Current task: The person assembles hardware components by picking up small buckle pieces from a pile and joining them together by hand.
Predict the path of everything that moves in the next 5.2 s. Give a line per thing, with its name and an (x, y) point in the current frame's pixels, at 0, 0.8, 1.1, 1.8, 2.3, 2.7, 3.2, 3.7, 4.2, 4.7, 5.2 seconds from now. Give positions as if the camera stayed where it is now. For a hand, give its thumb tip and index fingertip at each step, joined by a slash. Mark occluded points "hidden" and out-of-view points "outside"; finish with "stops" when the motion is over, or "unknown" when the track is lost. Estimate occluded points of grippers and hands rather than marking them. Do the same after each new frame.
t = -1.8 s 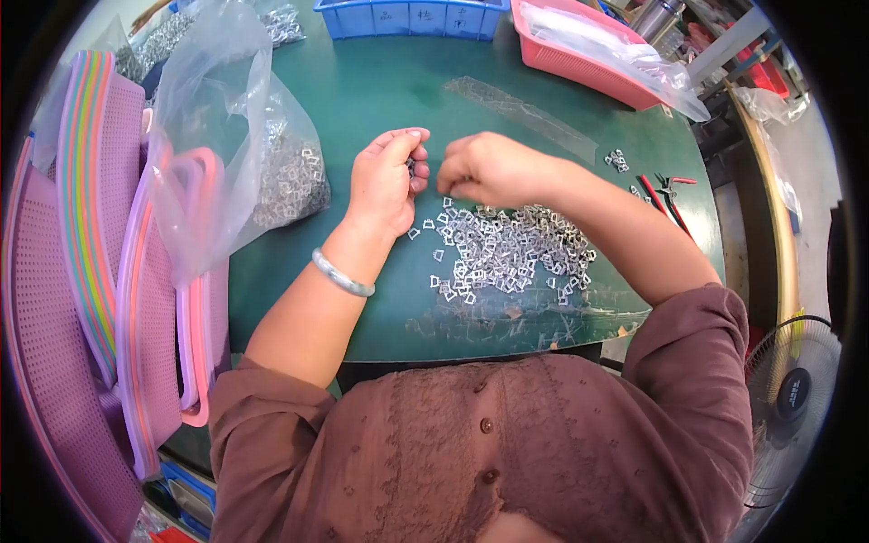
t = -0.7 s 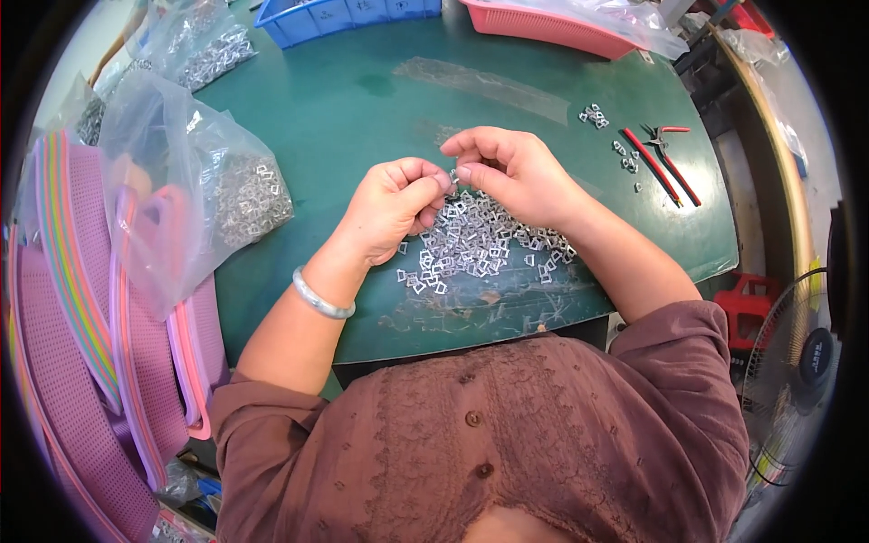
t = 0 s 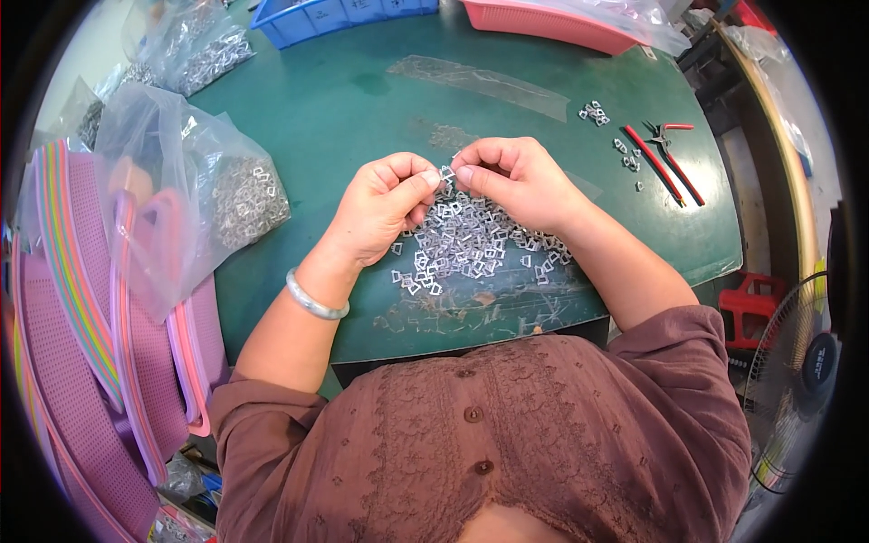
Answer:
handful of small silver buckles: hidden hidden hidden (403, 189) (406, 189) (412, 186) hidden hidden hidden (415, 240) (401, 183)
small silver buckle: (445, 172) (449, 175) (451, 174) (430, 160) (433, 155) (433, 157) (452, 161) (452, 157) (460, 183) hidden hidden
left hand: (436, 172)/(437, 181) (439, 172)/(442, 173) (439, 172)/(442, 168) (419, 155)/(422, 156) (420, 153)/(422, 154) (421, 153)/(423, 155) (442, 162)/(444, 167) (440, 160)/(443, 165) (449, 186)/(451, 189) (427, 213)/(435, 210) (408, 158)/(418, 148)
right hand: (463, 172)/(454, 172) (464, 175)/(455, 170) (464, 174)/(455, 167) (465, 176)/(452, 165) (469, 187)/(456, 186) (463, 176)/(456, 162) (465, 162)/(460, 164) (470, 160)/(460, 157) (472, 186)/(466, 188) (449, 21)/(449, 26) (481, 167)/(476, 163)

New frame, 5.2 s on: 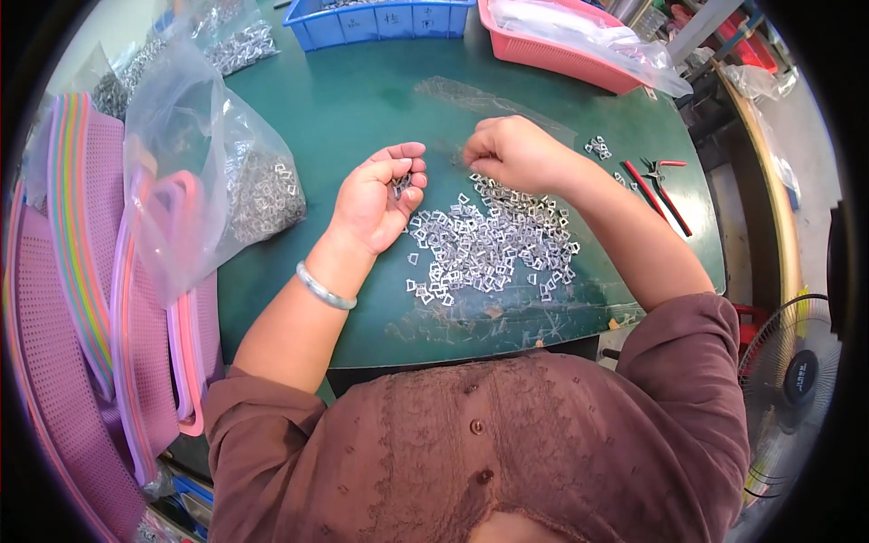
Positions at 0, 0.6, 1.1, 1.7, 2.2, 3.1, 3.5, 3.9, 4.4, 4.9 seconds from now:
small silver buckle: hidden (453, 170) (451, 166) (442, 168) (448, 168) (448, 170) (408, 161) hidden hidden hidden
left hand: (408, 158)/(418, 148) (446, 171)/(447, 173) (442, 172)/(447, 175) (432, 176)/(440, 174) (438, 177)/(444, 172) (441, 177)/(446, 166) (398, 157)/(403, 155) (409, 155)/(417, 152) (442, 165)/(443, 166) (439, 165)/(443, 168)
right hand: (481, 167)/(475, 163) (460, 164)/(463, 161) (470, 159)/(465, 165) (454, 167)/(454, 176) (459, 166)/(457, 173) (459, 166)/(455, 163) (462, 172)/(453, 165) (460, 166)/(452, 160) (457, 159)/(452, 154) (464, 154)/(456, 159)

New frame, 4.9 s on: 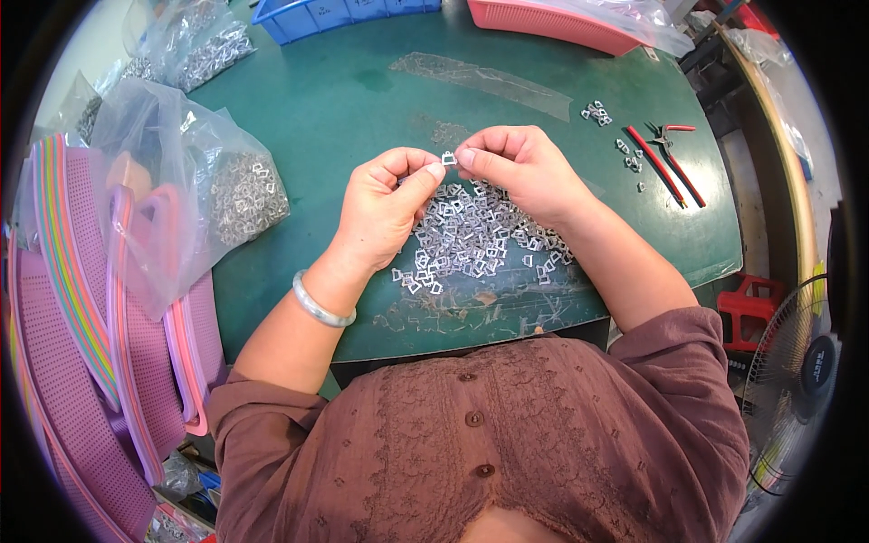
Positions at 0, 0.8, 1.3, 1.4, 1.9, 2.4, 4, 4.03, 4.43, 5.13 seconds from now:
small silver buckle: (448, 159) (448, 164) (446, 168) (448, 170) (406, 171) hidden hidden hidden hidden hidden
small silver buckle: hidden hidden hidden hidden hidden (449, 172) (413, 160) (411, 160) hidden hidden
left hand: (440, 165)/(443, 168) (441, 170)/(445, 171) (438, 172)/(444, 164) (439, 170)/(443, 167) (396, 154)/(408, 146) (448, 176)/(451, 179) (404, 155)/(407, 157) (402, 153)/(407, 156) (410, 156)/(422, 149) (446, 172)/(447, 177)
right hand: (464, 154)/(457, 159) (461, 163)/(456, 166) (460, 165)/(453, 159) (460, 165)/(453, 159) (464, 184)/(455, 181) (462, 168)/(462, 164) (458, 184)/(450, 178) (458, 185)/(450, 180) (464, 182)/(461, 184) (466, 171)/(464, 165)

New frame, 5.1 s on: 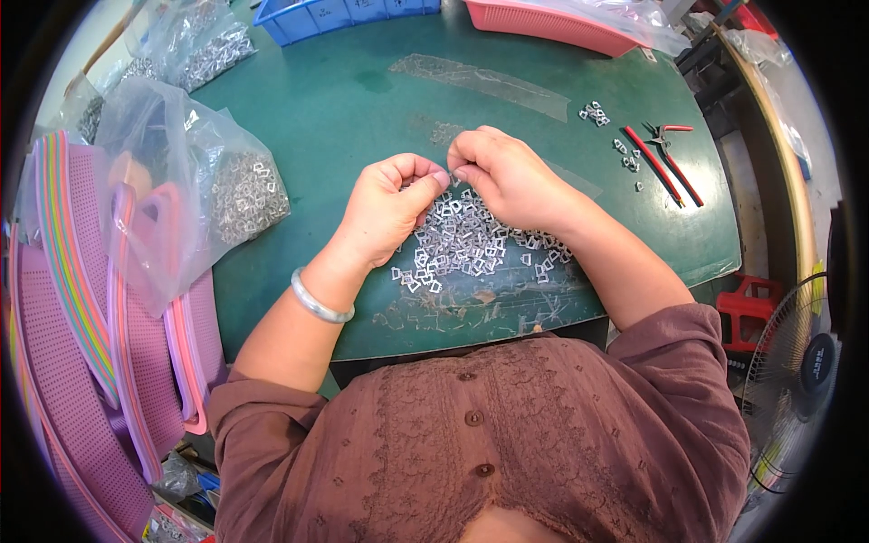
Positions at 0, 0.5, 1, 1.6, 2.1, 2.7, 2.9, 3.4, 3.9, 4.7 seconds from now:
small silver buckle: (452, 176) (439, 157) (447, 160) (450, 163) (451, 166) (449, 171) (448, 170) (405, 168) hidden hidden
left hand: (446, 173)/(447, 178) (435, 163)/(439, 163) (441, 169)/(445, 160) (439, 172)/(446, 167) unknown
right hand: (465, 172)/(463, 166) (461, 155)/(455, 155) (460, 157)/(455, 166) (461, 158)/(457, 168) (460, 162)/(456, 166) (460, 166)/(453, 163) (462, 168)/(450, 161) (459, 189)/(450, 186) (462, 175)/(461, 169) (462, 168)/(458, 160)

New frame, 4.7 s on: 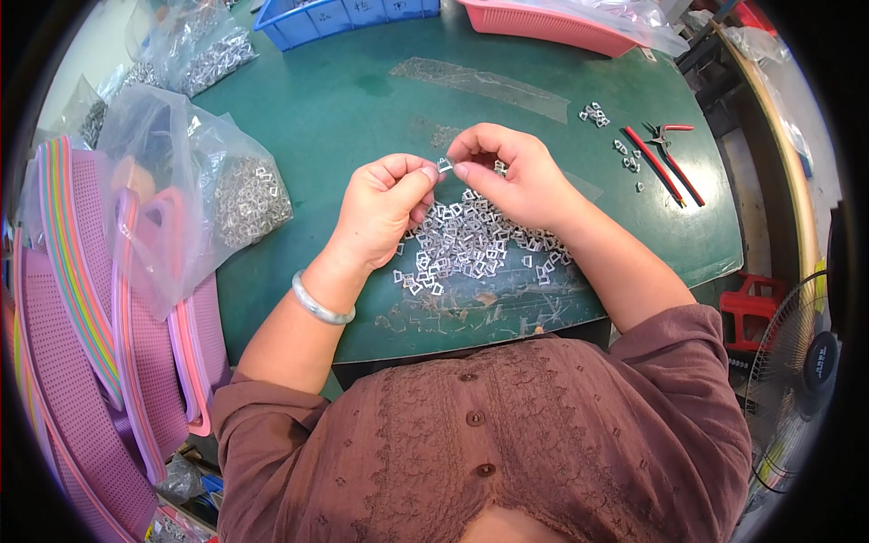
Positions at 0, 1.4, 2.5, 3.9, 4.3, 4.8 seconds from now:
handful of small silver buckles: hidden hidden (399, 195) hidden hidden (415, 207)
small silver buckle: (444, 164) (448, 171) (426, 161) hidden hidden hidden
left hand: (434, 166)/(440, 173) (440, 172)/(445, 180) (412, 160)/(417, 158) (435, 166)/(438, 175) (436, 166)/(443, 175) (431, 167)/(443, 182)

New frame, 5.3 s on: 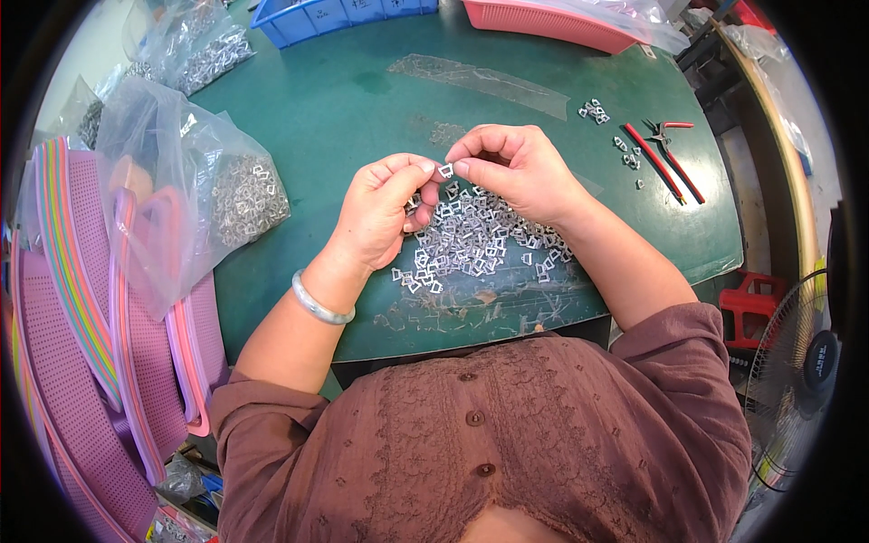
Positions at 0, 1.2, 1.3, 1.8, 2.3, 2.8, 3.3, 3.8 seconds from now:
handful of small silver buckles: (411, 204) hidden hidden hidden hidden hidden (401, 195) (396, 185)
left hand: (428, 163)/(440, 175) (445, 173)/(447, 172) (440, 170)/(445, 172) (433, 166)/(436, 173) (430, 166)/(435, 173) (434, 166)/(436, 168) (420, 161)/(420, 162) (397, 154)/(413, 155)
right hand: (459, 167)/(452, 162) (457, 161)/(450, 160) (459, 159)/(452, 160) (459, 167)/(457, 167) (458, 170)/(460, 167) (460, 170)/(457, 166) (465, 173)/(453, 163) (463, 188)/(459, 187)

